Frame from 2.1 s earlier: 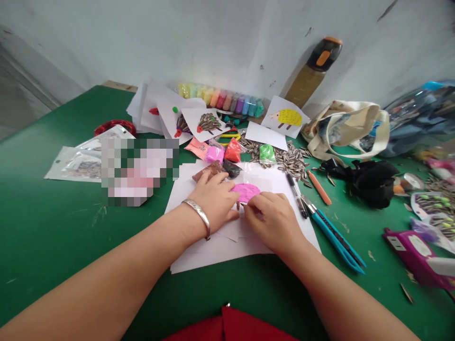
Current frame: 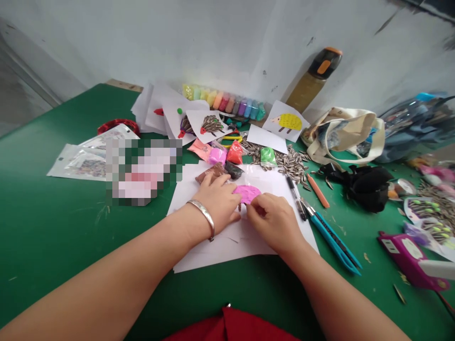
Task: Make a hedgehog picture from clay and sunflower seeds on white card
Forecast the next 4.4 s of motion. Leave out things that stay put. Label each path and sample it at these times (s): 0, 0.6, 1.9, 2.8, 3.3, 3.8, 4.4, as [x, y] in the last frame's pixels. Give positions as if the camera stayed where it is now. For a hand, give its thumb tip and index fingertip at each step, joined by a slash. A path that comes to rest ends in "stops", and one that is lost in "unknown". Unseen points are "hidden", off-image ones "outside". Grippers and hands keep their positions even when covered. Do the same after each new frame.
small thin dark stick: [245, 204] hidden hidden [266, 195] [259, 203] [262, 206] [255, 207]
left hand: [240, 214]/[237, 202] [240, 212]/[237, 201] [239, 213]/[237, 202] [239, 214]/[237, 204] [246, 213]/[242, 204] [244, 210]/[242, 203] [246, 213]/[247, 202]
right hand: [252, 205]/[255, 215] [249, 208]/[254, 220] [247, 206]/[252, 216] [271, 198]/[272, 202] [266, 204]/[261, 204] [272, 205]/[264, 209] [262, 210]/[256, 210]

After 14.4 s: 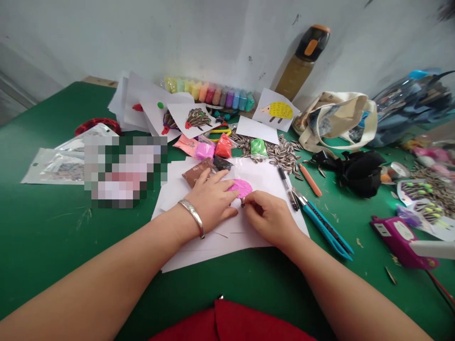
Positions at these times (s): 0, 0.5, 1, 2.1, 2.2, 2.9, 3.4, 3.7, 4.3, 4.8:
small thin dark stick: [243, 200] [251, 199] [244, 199] [244, 200] [245, 200] [243, 200] [252, 199] [252, 201] [237, 201] [234, 200]
left hand: [236, 209]/[237, 198] [233, 211]/[236, 198] [234, 210]/[235, 200] [234, 211]/[235, 200] [234, 211]/[235, 199] [234, 211]/[235, 199] [232, 210]/[234, 200] [227, 206]/[229, 198] [228, 208]/[228, 201] [226, 207]/[229, 196]
right hand: [251, 206]/[244, 207] [258, 201]/[254, 201] [251, 203]/[245, 205] [253, 206]/[245, 206] [253, 206]/[245, 207] [251, 208]/[244, 209] [257, 203]/[248, 198] [257, 202]/[249, 200] [243, 201]/[239, 206] [239, 200]/[237, 206]

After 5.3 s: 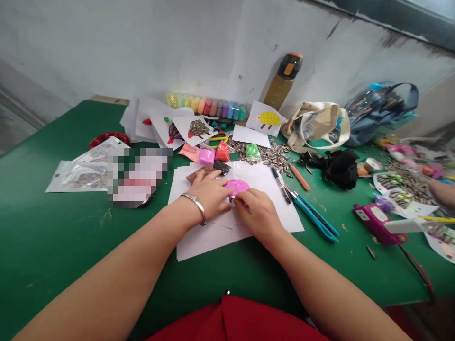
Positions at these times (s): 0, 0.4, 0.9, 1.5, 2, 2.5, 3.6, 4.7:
small thin dark stick: [233, 198] [234, 199] [234, 198] [234, 201] [234, 202] [233, 204] [233, 198] [242, 191]
right hand: [238, 198]/[236, 203] [238, 201]/[236, 207] [239, 198]/[237, 205] [240, 203]/[241, 211] [239, 202]/[240, 210] [239, 204]/[241, 214] [240, 197]/[239, 205] [248, 191]/[246, 196]

